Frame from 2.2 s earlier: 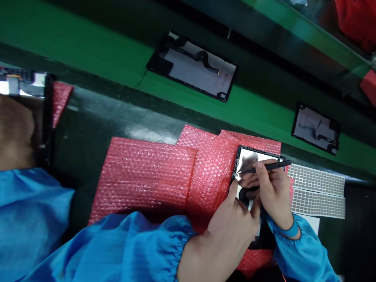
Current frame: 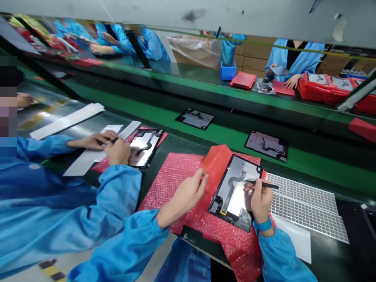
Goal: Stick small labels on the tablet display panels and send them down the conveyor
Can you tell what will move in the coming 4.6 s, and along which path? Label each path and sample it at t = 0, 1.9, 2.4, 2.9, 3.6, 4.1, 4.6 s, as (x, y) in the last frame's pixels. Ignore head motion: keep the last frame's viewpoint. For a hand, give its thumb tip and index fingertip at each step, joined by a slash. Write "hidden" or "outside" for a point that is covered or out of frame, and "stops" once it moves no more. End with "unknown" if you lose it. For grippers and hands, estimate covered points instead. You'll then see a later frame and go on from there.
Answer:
tablet display panel: (196, 118) hidden hidden hidden (223, 192) stops
tablet display panel: (267, 146) (267, 146) (267, 146) (267, 146) (226, 133) (222, 114) (169, 187)
red bubble-wrap bag: (216, 176) (215, 115) stops

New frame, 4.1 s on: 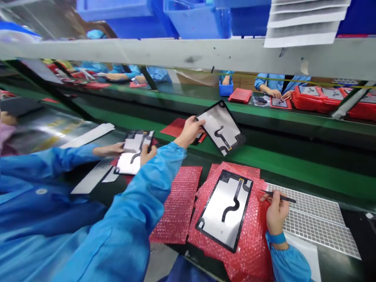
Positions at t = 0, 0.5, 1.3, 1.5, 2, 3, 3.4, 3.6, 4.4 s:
black tweezers: (278, 197) (281, 196) (297, 193) (299, 199) (308, 201) outside outside (357, 222) (284, 192)
tablet display panel: (221, 128) (172, 202) (196, 185) stops
left hand: (204, 120)/(203, 120) (180, 175)/(175, 180) (267, 235)/(276, 226) (273, 249)/(275, 229) (271, 236)/(272, 220) (314, 235)/(326, 224) (322, 242)/(332, 224) (302, 261)/(302, 229) (270, 236)/(267, 209)
right hand: (277, 190)/(273, 192) (280, 191)/(276, 192) (291, 189)/(289, 191) (295, 193)/(292, 195) (307, 197)/(303, 198) (367, 246)/(361, 229) (369, 240)/(373, 230) (340, 217)/(352, 212) (280, 189)/(277, 192)

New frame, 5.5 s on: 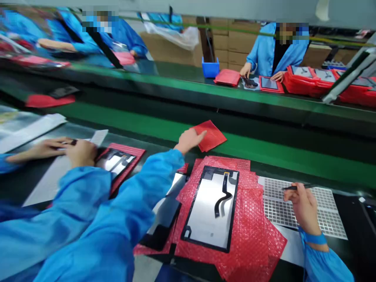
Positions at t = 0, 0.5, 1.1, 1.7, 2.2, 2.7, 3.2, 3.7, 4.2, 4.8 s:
black tweezers: (297, 187) (304, 191) (284, 194) (263, 187) (250, 175) (259, 185) (284, 199) (312, 216) (321, 220) (334, 234)
tablet display panel: (211, 208) (211, 208) (211, 208) (211, 208) (211, 208) (211, 211) (211, 204) (178, 198) (217, 215) (220, 215)
red bubble-wrap bag: (209, 136) (197, 129) (177, 183) stops
small grey label: hidden hidden hidden (245, 194) (234, 184) (242, 192) (262, 201) hidden hidden hidden
left hand: (212, 136)/(208, 141) (193, 129)/(193, 129) (183, 196)/(186, 185) (228, 229)/(235, 210) (230, 228)/(236, 214) (220, 179)/(222, 170) (226, 183)/(225, 173) (166, 171)/(163, 166) (199, 210)/(200, 203) (226, 201)/(225, 189)
right hand: (297, 185)/(290, 185) (302, 189)/(294, 189) (283, 190)/(276, 191) (263, 183)/(259, 187) (247, 171)/(246, 177) (259, 180)/(255, 184) (287, 196)/(277, 196) (319, 214)/(301, 209) (330, 220)/(310, 212) (344, 234)/(321, 223)

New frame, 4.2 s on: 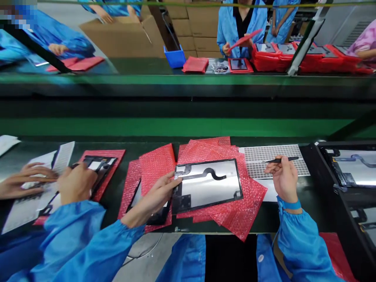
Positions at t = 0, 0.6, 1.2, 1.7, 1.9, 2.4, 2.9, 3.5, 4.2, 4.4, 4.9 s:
black tweezers: (282, 160) (291, 166) (287, 162) (268, 153) (244, 156) (232, 156) (233, 157) (235, 157) (255, 151) (255, 152) (271, 164)
tablet display panel: (207, 185) (211, 186) (208, 181) (203, 180) (204, 182) (203, 177) stops
small grey label: hidden hidden hidden hidden (228, 165) (219, 167) (219, 169) stops
left hand: (186, 178)/(188, 177) (212, 171)/(210, 163) (210, 166)/(204, 164) (189, 172)/(188, 164) (189, 176)/(187, 168) (226, 192)/(224, 175) (224, 192)/(224, 175) (224, 190)/(222, 170) (250, 189)/(246, 171) (248, 189)/(244, 173) (239, 195)/(249, 187)
right hand: (286, 156)/(276, 158) (295, 162)/(284, 164) (291, 158)/(282, 160) (268, 149)/(263, 154) (242, 151)/(241, 157) (228, 153)/(228, 159) (228, 155)/(228, 161) (233, 153)/(233, 158) (250, 151)/(249, 153) (251, 150)/(249, 153) (267, 162)/(263, 165)

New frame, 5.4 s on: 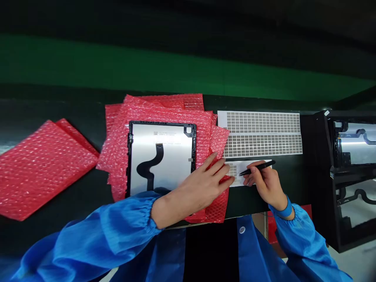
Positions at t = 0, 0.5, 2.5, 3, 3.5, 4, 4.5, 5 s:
black tweezers: (257, 168) (257, 174) (165, 128) (154, 139) (153, 147) (153, 147) (156, 141) (220, 143)
tablet display panel: (161, 166) (161, 166) (161, 166) (161, 166) (161, 166) (161, 166) (161, 166) (164, 187)
red bubble-wrap bag: hidden hidden hidden (176, 172) (176, 172) (176, 172) (176, 172) (176, 181)
small white label: hidden (239, 180) hidden (138, 159) (136, 165) (137, 165) (137, 164) hidden
left hand: (221, 187)/(232, 177) (222, 187)/(232, 177) (129, 158)/(124, 142) (135, 161)/(134, 158) (133, 162)/(130, 159) (130, 161)/(130, 158) (122, 157)/(117, 144) (144, 182)/(136, 190)
right hand: (251, 167)/(247, 168) (250, 174)/(247, 174) (150, 126)/(166, 137) (140, 139)/(148, 144) (139, 151)/(146, 153) (136, 150)/(145, 154) (140, 137)/(153, 145) (211, 138)/(214, 143)

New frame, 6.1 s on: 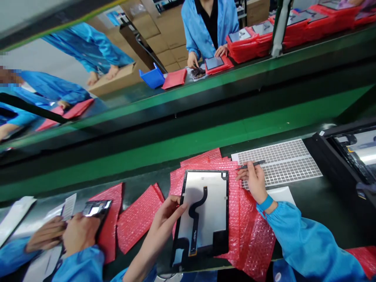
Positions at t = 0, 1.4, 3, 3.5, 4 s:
black tweezers: (251, 164) (261, 157) (221, 167) (231, 176) hidden
tablet display panel: (202, 215) (202, 121) (202, 121) (202, 121) hidden
tablet display panel: (91, 219) (91, 219) hidden hidden (163, 203)
red bubble-wrap bag: (207, 211) (203, 122) (203, 122) (203, 122) hidden
red bubble-wrap bag: hidden (218, 211) (209, 201) (214, 204) (178, 223)
left hand: (187, 203)/(182, 207) (212, 181)/(200, 180) unknown
right hand: (249, 160)/(244, 165) (259, 153)/(255, 155) (209, 177)/(215, 162) (217, 186)/(225, 170) (200, 227)/(206, 187)

